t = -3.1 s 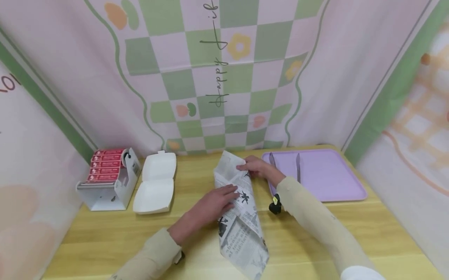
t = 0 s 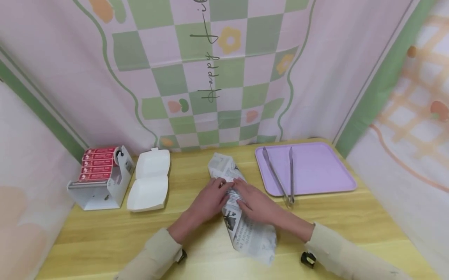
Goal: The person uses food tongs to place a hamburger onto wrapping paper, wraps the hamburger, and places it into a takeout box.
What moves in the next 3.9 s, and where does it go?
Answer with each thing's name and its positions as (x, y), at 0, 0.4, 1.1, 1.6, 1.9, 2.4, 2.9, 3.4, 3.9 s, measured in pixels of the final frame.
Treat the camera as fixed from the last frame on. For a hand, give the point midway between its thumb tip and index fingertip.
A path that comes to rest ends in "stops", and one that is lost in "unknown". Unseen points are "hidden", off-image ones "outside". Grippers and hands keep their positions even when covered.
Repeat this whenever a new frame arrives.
right hand: (244, 192) (250, 172) (239, 160) (233, 153) (236, 155) (238, 156) (244, 161) (244, 157) (246, 164)

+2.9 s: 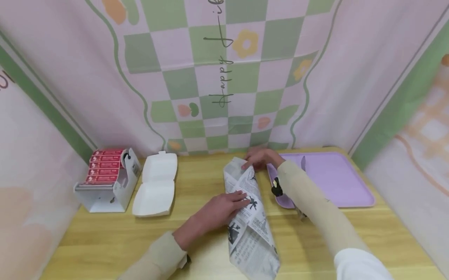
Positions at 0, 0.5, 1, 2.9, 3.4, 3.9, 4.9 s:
right hand: (253, 168) (253, 163) (255, 171) (234, 178) (236, 176) (243, 166) (259, 149)

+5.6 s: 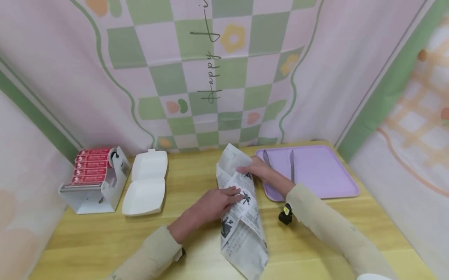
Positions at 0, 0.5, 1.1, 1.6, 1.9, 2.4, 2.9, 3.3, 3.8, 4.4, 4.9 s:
newspaper-print wrapping paper: (241, 211) (242, 210) (243, 213) (244, 214) (244, 214) (245, 216) (245, 212) (248, 219) stops
left hand: (249, 199) (250, 200) (250, 199) (250, 199) (249, 199) (251, 199) (252, 198) (247, 196) (247, 189) (249, 190) (242, 186)
right hand: (247, 168) (248, 166) (239, 162) (233, 166) (234, 166) (236, 171) (251, 169) (247, 184) (250, 179) (256, 177) (257, 176)

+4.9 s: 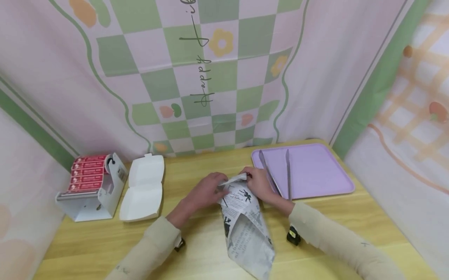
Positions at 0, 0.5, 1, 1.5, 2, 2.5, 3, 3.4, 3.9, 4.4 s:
newspaper-print wrapping paper: (245, 219) (241, 220) (236, 216) (244, 215) (246, 212) (247, 213) (240, 214) (235, 214) (234, 218) (234, 219)
sesame bun hamburger: hidden (235, 207) (231, 200) (233, 200) (240, 200) (247, 200) (236, 202) hidden hidden hidden
left hand: (238, 187) (224, 178) (214, 180) (214, 182) (245, 194) (242, 186) (239, 182) (242, 194) (241, 194) (222, 197)
right hand: (252, 176) (254, 177) (252, 170) (260, 188) (264, 181) (262, 182) (250, 186) (255, 192) (238, 189) (228, 205)

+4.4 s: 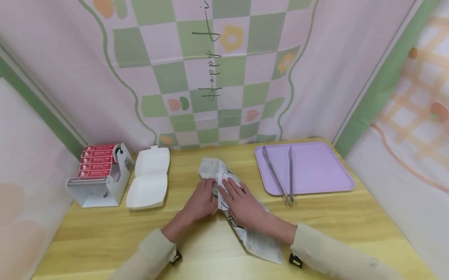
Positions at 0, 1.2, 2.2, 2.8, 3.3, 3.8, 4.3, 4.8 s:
left hand: (225, 190) (245, 196) stops
right hand: (232, 198) (246, 167) (237, 158) (235, 170) (241, 163) (237, 171) (233, 169) (242, 170)

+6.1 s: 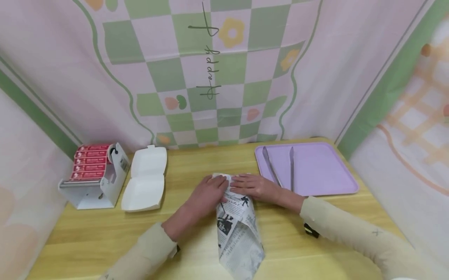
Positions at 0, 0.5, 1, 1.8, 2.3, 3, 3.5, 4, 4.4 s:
newspaper-print wrapping paper: (237, 220) (236, 223) (236, 226) (228, 231) (226, 234) (226, 221) stops
left hand: (238, 191) (227, 181) (226, 186) (215, 186) (239, 216) (234, 207) (239, 203) stops
right hand: (245, 190) (246, 193) (245, 198) (239, 205) (240, 204) (246, 178) (252, 177) (246, 181) (251, 177)

